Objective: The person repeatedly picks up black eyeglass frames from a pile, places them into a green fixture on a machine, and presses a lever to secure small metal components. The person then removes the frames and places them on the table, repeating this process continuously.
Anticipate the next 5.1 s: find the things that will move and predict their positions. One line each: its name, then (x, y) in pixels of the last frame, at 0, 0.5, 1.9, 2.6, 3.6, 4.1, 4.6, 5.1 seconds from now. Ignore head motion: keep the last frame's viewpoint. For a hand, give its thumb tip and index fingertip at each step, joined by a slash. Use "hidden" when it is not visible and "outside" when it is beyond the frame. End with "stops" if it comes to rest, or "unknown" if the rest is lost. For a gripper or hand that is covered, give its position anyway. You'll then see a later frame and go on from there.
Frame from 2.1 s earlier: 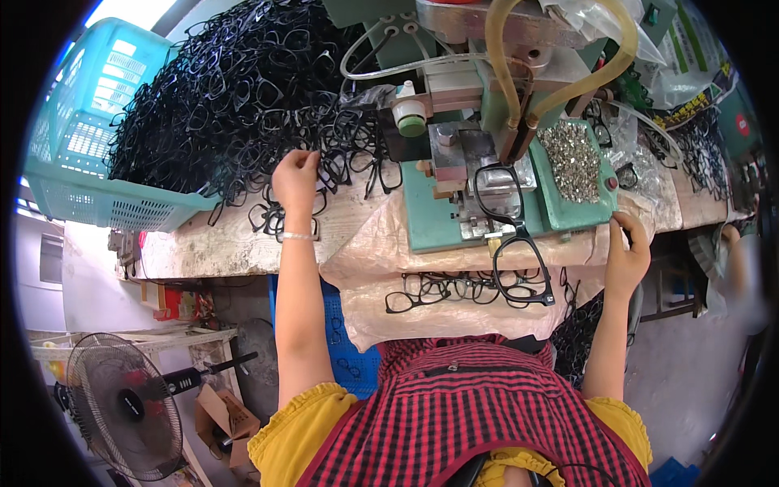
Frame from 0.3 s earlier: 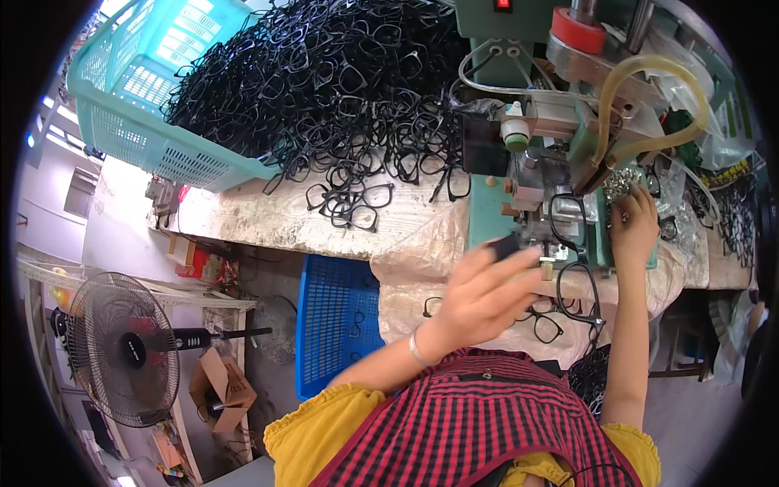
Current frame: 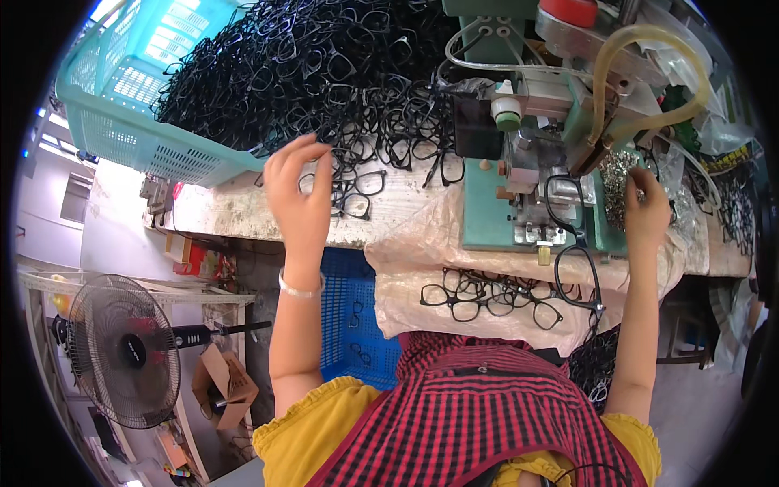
black eyeglass frame: hidden (379, 137) (465, 121) (419, 102) (456, 86) (481, 192) (563, 244) (569, 243)
left hand: (328, 159)/(327, 152) (391, 134)/(386, 130) (483, 109)/(494, 84) (378, 110)/(399, 98) (477, 94)/(478, 80) (516, 196)/(513, 189) (565, 259)/(579, 246) (565, 255)/(581, 244)
right hand: (634, 180)/(636, 174) (648, 225)/(649, 216) (570, 170)/(597, 140) (633, 181)/(631, 175) (568, 175)/(591, 158) (592, 187)/(603, 156) (559, 140)/(566, 141) (631, 191)/(635, 196)

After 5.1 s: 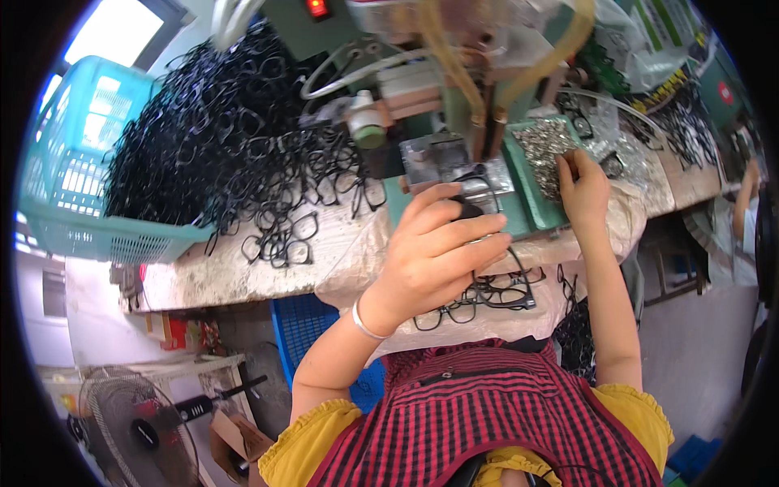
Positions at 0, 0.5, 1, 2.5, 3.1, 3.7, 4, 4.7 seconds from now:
black eyeglass frame: hidden hidden (303, 169) (340, 134) (327, 203) (324, 153) (329, 148) (318, 139)
left hand: (493, 256)/(504, 241) (287, 241)/(281, 224) (309, 168)/(301, 174) (353, 153)/(352, 142) (312, 205)/(317, 197) (344, 161)/(337, 142) (340, 155)/(338, 136) (342, 149)/(340, 141)
right hand: (564, 161)/(570, 165) (558, 161)/(559, 157) (566, 166)/(568, 158) (534, 148)/(536, 140) (563, 154)/(559, 146) (484, 169)/(503, 146) (483, 172)/(499, 147) (493, 172)/(501, 123)

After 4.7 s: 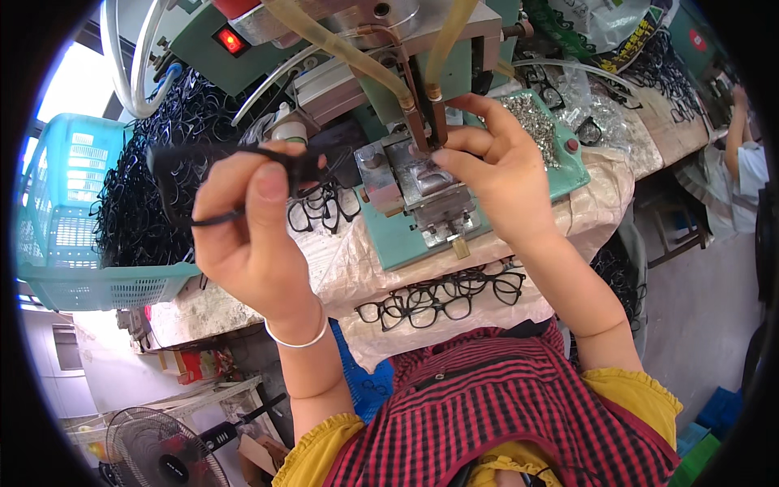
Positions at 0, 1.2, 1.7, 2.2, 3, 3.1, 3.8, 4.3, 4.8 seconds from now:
black eyeglass frame: (250, 173) (457, 239) (457, 239) (457, 239) hidden hidden hidden hidden hidden
black eyeglass frame: hidden hidden (290, 184) (308, 231) (255, 160) (255, 161) (266, 137) (257, 204) (275, 209)
left hand: (270, 180)/(269, 171) (237, 241)/(234, 238) (295, 179)/(289, 186) (297, 227)/(303, 222) (256, 176)/(261, 149) (261, 187)/(266, 161) (275, 185)/(269, 162) (277, 208)/(278, 186) (263, 236)/(267, 209)
right hand: (445, 163)/(447, 109) (521, 136)/(516, 124) (569, 175)/(569, 165) (453, 158)/(465, 125) (435, 159)/(449, 113) (432, 162)/(446, 111) (531, 152)/(533, 142) (522, 129)/(517, 120) (464, 143)/(461, 134)

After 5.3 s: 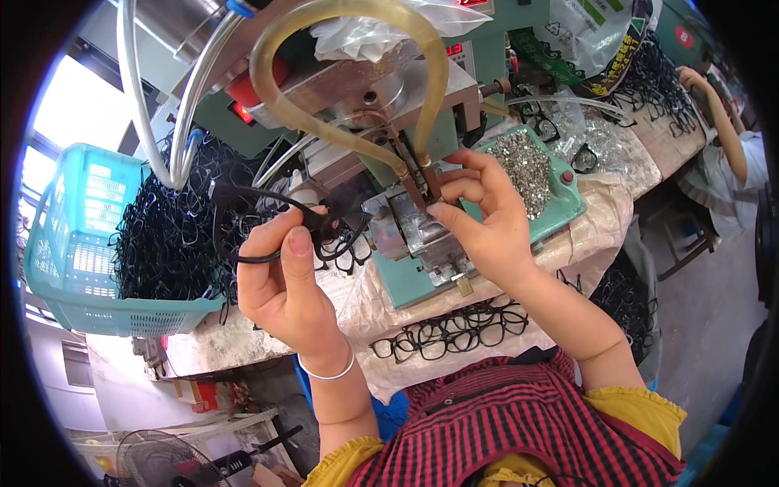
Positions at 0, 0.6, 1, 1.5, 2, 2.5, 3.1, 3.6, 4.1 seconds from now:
black eyeglass frame: (290, 222) (458, 276) (452, 281) (452, 281) (452, 281) (452, 281) hidden hidden hidden
black eyeglass frame: hidden hidden hidden (291, 297) (309, 279) (315, 271) (464, 272) (483, 265) (483, 265)
left hand: (291, 237)/(291, 218) (460, 289)/(462, 275) (398, 323)/(384, 309) (302, 306)/(301, 303) (304, 261)/(306, 270) (294, 282)/(298, 269) (461, 288)/(464, 277) (258, 349)/(252, 346) (289, 324)/(285, 322)
right hand: (441, 214)/(450, 161) (508, 230)/(505, 223) (504, 219)/(502, 211) (515, 189)/(514, 181) (485, 211)/(486, 195) (442, 208)/(449, 173) (527, 188)/(529, 178) (562, 167)/(560, 159) (549, 184)/(549, 174)

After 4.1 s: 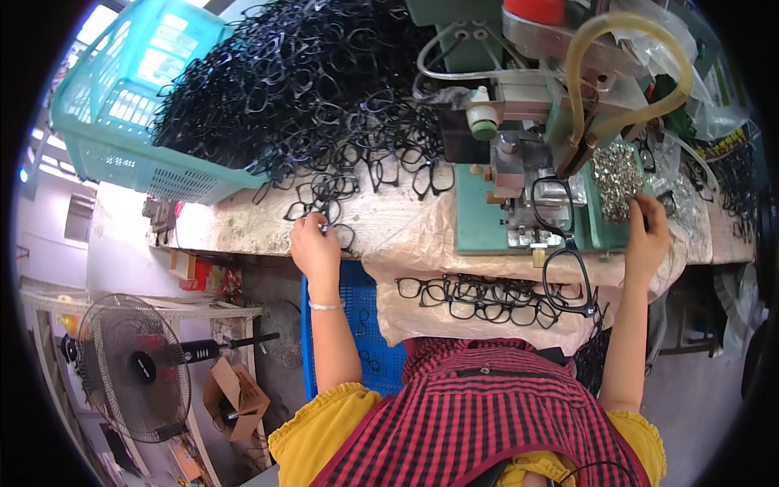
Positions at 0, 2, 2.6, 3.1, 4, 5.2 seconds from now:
black eyeglass frame: (329, 231) (566, 241) (566, 241) (566, 241) hidden hidden
black eyeglass frame: hidden hidden (326, 203) (358, 157) (538, 241) (544, 250)
black eyeglass frame: hidden hidden hidden hidden (384, 203) (350, 205)
left hand: (328, 225)/(323, 222) (453, 264)/(458, 248) (320, 194)/(312, 185) (375, 133)/(368, 132) (567, 221)/(574, 243) (329, 182)/(330, 172)
right hand: (636, 205)/(639, 197) (618, 177)/(620, 164) (628, 180)/(628, 175) (593, 179)/(600, 158) (623, 192)/(627, 183) (654, 243)/(656, 237)

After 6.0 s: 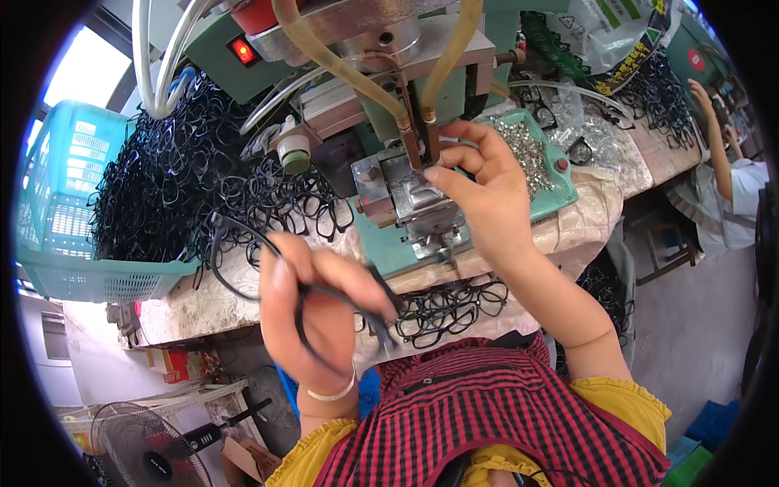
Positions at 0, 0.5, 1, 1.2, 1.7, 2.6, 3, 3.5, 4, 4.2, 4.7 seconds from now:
black eyeglass frame: (298, 290) (443, 247) (444, 251) (444, 251) (444, 251) hidden hidden hidden hidden hidden hidden
black eyeglass frame: hidden hidden hidden hidden (249, 241) (439, 252) stops
black eyeglass frame: hidden hidden hidden hidden hidden (271, 281) (271, 281) (271, 281) (261, 251) (279, 251) (265, 239)
left hand: (273, 255)/(312, 263) (443, 219)/(458, 237) (227, 269)/(227, 267) (229, 220)/(217, 230) (251, 220)/(259, 228) (444, 273)/(449, 255) (448, 262)/(450, 248) (236, 301)/(224, 287) (258, 242)/(257, 230) (263, 235)/(272, 232) (255, 244)/(266, 222)
right hand: (434, 177)/(443, 137) (511, 166)/(510, 152) (532, 148)/(533, 146) (507, 140)/(511, 137) (547, 200)/(545, 187) (479, 170)/(470, 149) (481, 136)/(486, 132) (549, 154)/(547, 145) (552, 173)/(551, 163) (535, 186)/(531, 174) (445, 170)/(452, 157)

